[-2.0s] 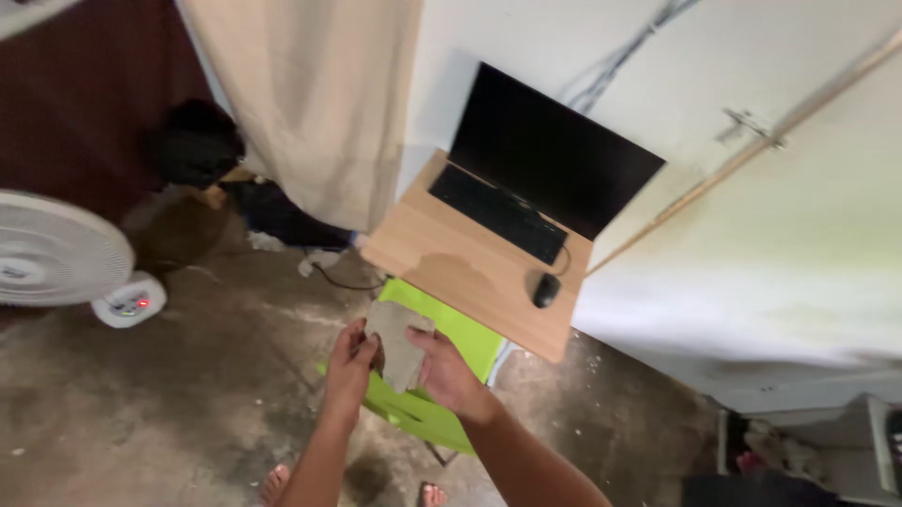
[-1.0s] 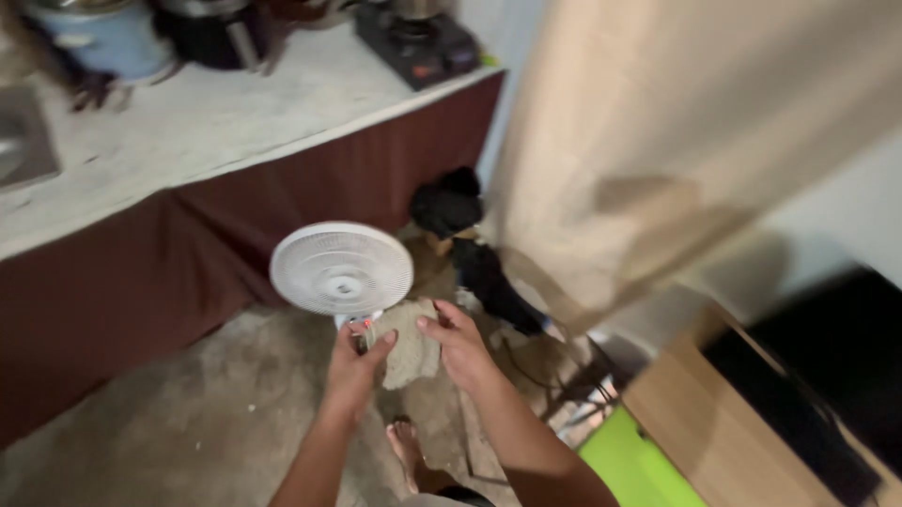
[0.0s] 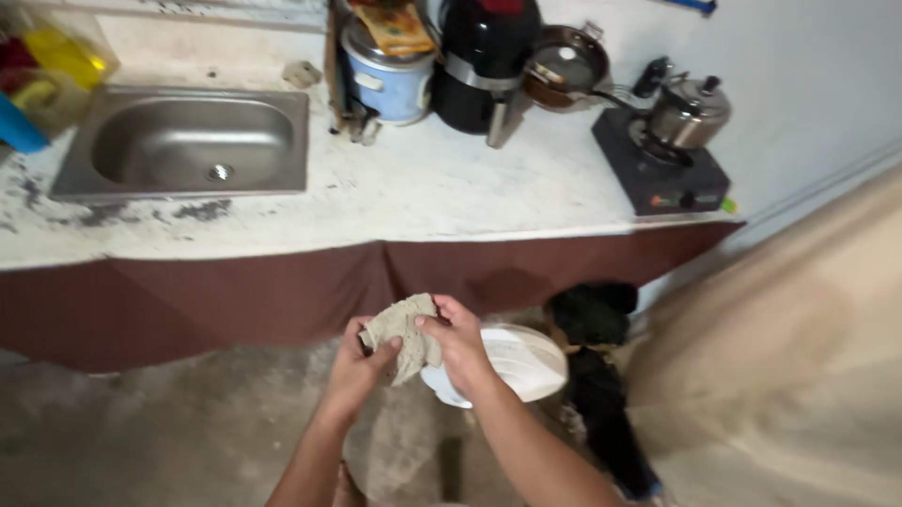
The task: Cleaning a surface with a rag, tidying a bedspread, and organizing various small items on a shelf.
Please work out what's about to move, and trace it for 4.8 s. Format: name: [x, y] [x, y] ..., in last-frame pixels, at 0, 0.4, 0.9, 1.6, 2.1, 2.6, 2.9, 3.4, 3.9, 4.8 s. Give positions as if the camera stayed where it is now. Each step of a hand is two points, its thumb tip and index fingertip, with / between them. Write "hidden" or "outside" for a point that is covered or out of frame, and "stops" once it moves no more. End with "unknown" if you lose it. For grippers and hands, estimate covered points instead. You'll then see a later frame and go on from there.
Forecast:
beige rag: [404, 332] [296, 248] [260, 161] [267, 94] [260, 84] [124, 79] [194, 86] [241, 65] [276, 49] hidden
left hand: [395, 336]/[384, 324] [289, 245]/[279, 237] [249, 169]/[234, 162] [247, 151]/[240, 140] [209, 173]/[207, 164] [160, 180]/[157, 169] [187, 176]/[186, 163] [197, 170]/[198, 159] [243, 167]/[245, 155] [396, 251]/[411, 242]
right hand: [417, 318]/[418, 300] [309, 241]/[326, 207] [272, 162]/[261, 136] [285, 106]/[273, 78] [251, 118]/[265, 87] [127, 118]/[119, 83] [222, 106]/[203, 89] [257, 61]/[256, 55] [276, 113]/[274, 107] [415, 262]/[423, 256]

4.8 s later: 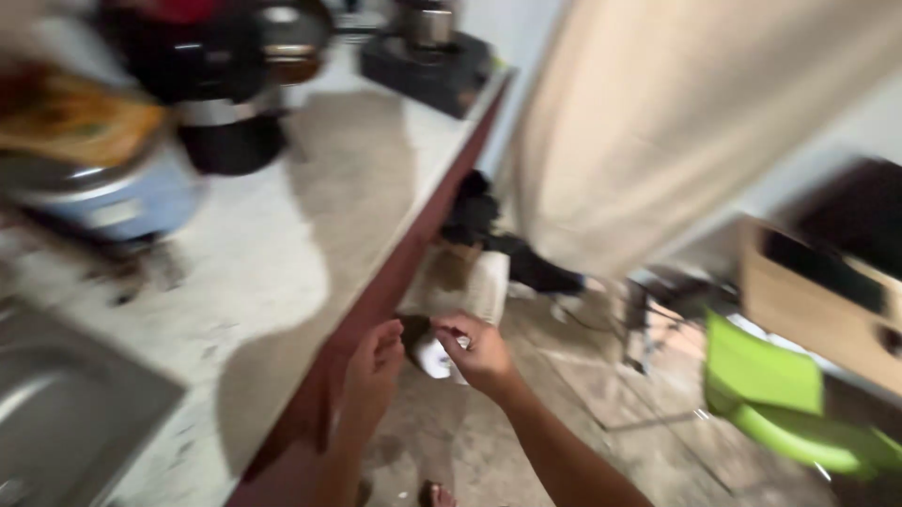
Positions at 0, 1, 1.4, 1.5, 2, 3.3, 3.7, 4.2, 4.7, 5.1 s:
left hand: [398, 345]/[395, 324] [761, 463]/[770, 456] outside outside outside outside outside outside outside outside
right hand: [442, 337]/[438, 325] outside outside outside outside outside outside outside outside outside

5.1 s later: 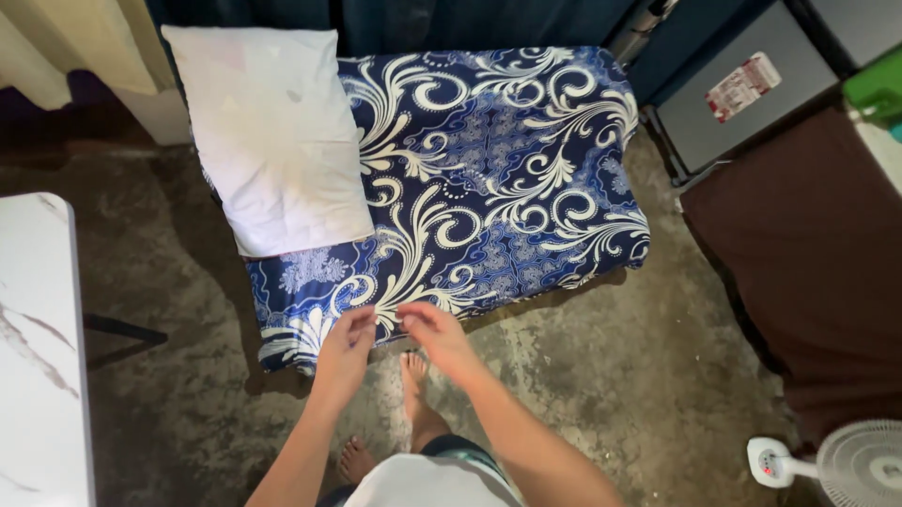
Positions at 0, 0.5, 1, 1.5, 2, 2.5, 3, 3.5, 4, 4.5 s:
white pillow: [273, 139] [273, 139] [273, 139] [273, 139] [273, 139] [274, 131] [283, 134] [278, 143] [259, 133] [341, 203]
left hand: [370, 328]/[370, 311] [370, 247]/[364, 235] [288, 209]/[290, 196] [254, 172]/[258, 164] [216, 150]/[217, 149] [197, 159]/[199, 164] [210, 138]/[223, 141] [210, 144]/[221, 143] [222, 130]/[192, 129] [251, 156]/[214, 131]
right hand: [406, 323]/[397, 311] [410, 225]/[401, 223] [336, 184]/[332, 181] [312, 180]/[309, 181] [286, 150]/[290, 153] [304, 144]/[314, 167] [316, 149]/[301, 156] [310, 145]/[299, 156] [324, 161]/[350, 163] [359, 212]/[363, 209]

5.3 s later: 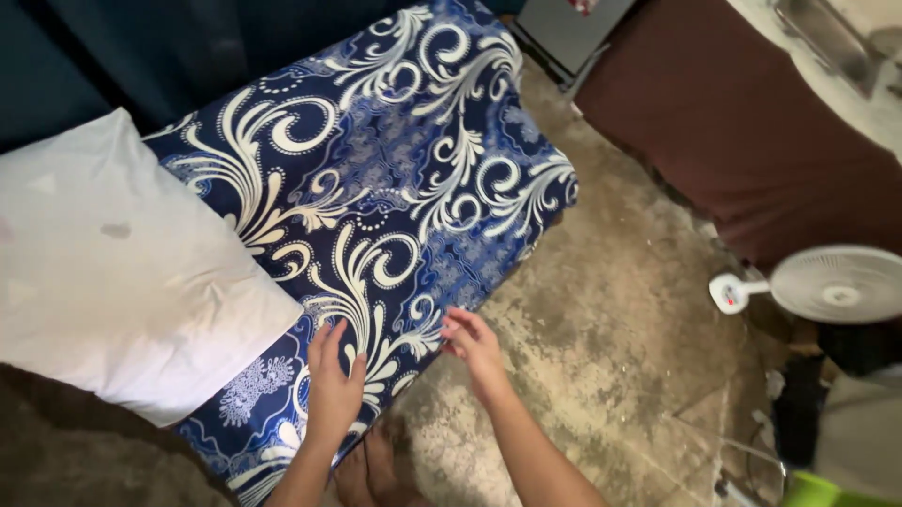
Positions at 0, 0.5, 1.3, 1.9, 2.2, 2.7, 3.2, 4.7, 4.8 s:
left hand: [362, 356]/[342, 323] [451, 335]/[437, 295] [553, 194]/[535, 169] [535, 114]/[518, 98] [531, 92]/[511, 82] [544, 79]/[523, 71] [542, 121]/[522, 113] [369, 369]/[344, 371] [348, 385]/[322, 388]
right hand: [451, 327]/[450, 312] [529, 310]/[520, 298] [602, 174]/[590, 171] [557, 96]/[545, 96] [544, 67]/[533, 71] [552, 56]/[540, 61] [557, 95]/[545, 101] [365, 309]/[352, 311] [334, 330]/[324, 332]

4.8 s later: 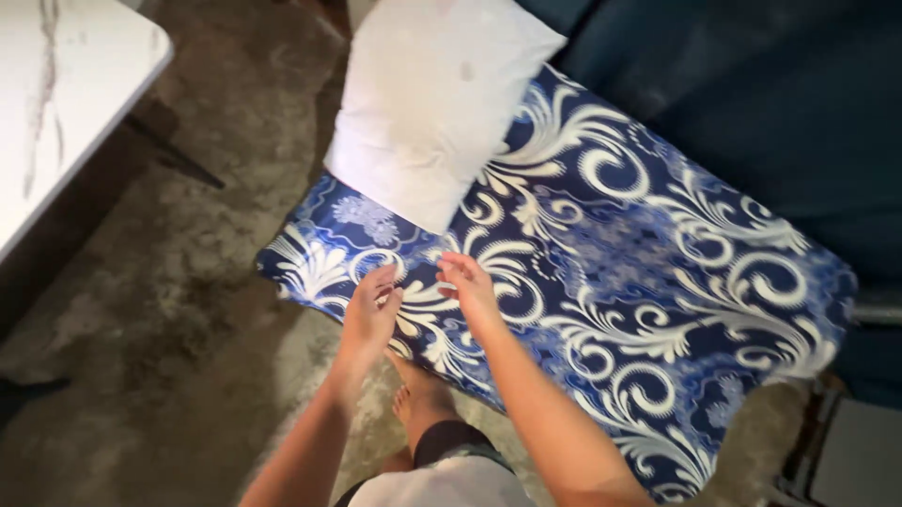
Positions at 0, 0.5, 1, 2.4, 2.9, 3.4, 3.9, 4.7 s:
blue and white patterned bedspread: [585, 275] [585, 275] [585, 275] [457, 271] [453, 270] [464, 269] [506, 272] [526, 280]
left hand: [399, 290]/[391, 268] [335, 227]/[327, 212] [330, 226]/[318, 202] [324, 230]/[303, 222] [318, 218]/[309, 222] [361, 254]/[351, 226] [409, 276]/[416, 248] [518, 252]/[505, 213]
right hand: [446, 262]/[442, 254] [347, 218]/[348, 212] [336, 243]/[364, 230] [370, 297]/[354, 297] [368, 302]/[359, 305] [361, 313]/[347, 333] [443, 280]/[455, 266] [550, 244]/[576, 243]

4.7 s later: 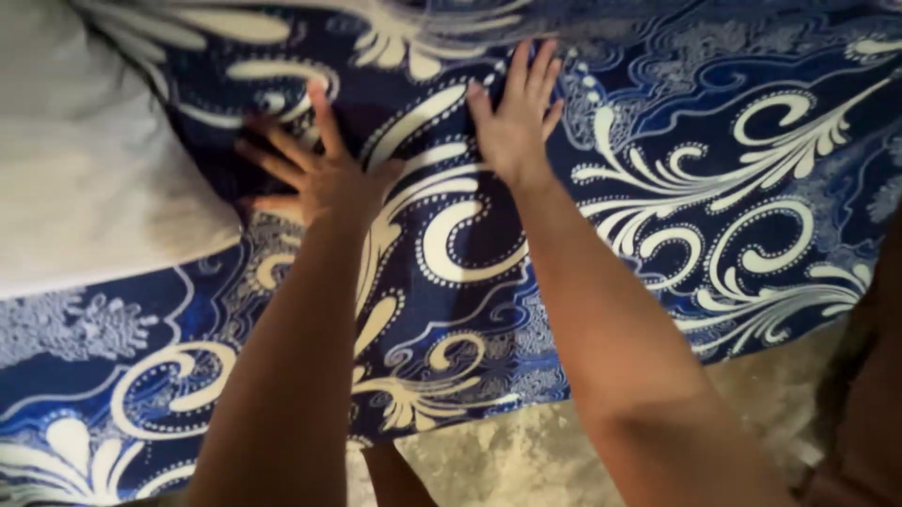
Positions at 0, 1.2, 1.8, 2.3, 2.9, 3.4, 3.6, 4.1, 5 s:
blue and white patterned bedspread: [465, 211] [564, 146] [635, 134] [717, 107] [748, 129] [651, 169] [616, 180] [676, 184] [676, 184]
left hand: [412, 165]/[314, 84] [424, 168]/[327, 94] [727, 158]/[733, 71] [727, 150]/[713, 62] [720, 153]/[701, 68] [715, 163]/[705, 71] [703, 184]/[705, 128] [588, 402]/[562, 350] unknown
right hand: [474, 83]/[531, 37] [655, 85]/[694, 53] [854, 96]/outside [868, 61]/outside outside [850, 244]/[877, 231] [848, 235]/[878, 217] [650, 356]/[679, 308] unknown

